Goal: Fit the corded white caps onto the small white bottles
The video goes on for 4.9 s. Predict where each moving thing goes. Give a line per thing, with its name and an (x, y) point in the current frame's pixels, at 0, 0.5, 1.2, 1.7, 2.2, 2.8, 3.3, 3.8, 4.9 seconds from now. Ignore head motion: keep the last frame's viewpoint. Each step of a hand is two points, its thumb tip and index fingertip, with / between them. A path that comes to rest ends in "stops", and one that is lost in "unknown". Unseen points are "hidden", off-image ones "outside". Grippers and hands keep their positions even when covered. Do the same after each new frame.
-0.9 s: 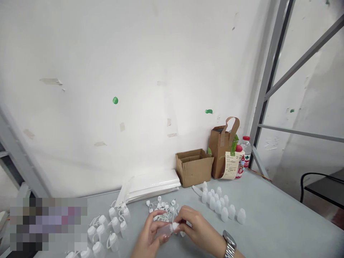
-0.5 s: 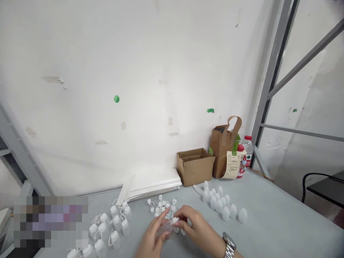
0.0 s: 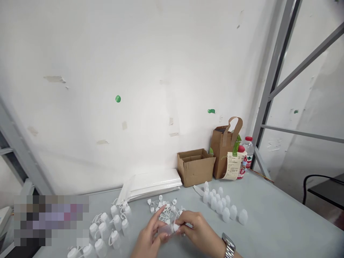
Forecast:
corded white cap: (175, 227) (176, 221) (175, 223) (177, 228) (174, 219) (172, 217) (177, 230) (172, 219) (177, 224)
left hand: (164, 229)/(164, 206) (165, 227)/(166, 207) (166, 232)/(169, 211) (165, 230)/(160, 203) (166, 224)/(164, 203) (167, 223)/(172, 205) (170, 235)/(166, 206) (166, 222)/(160, 204) (169, 228)/(164, 206)
right hand: (180, 228)/(175, 232) (176, 222)/(174, 218) (174, 213)/(181, 234) (174, 225)/(179, 234) (186, 195)/(182, 206) (179, 214)/(182, 223) (179, 216)/(184, 223) (184, 202)/(185, 208) (180, 205)/(180, 204)

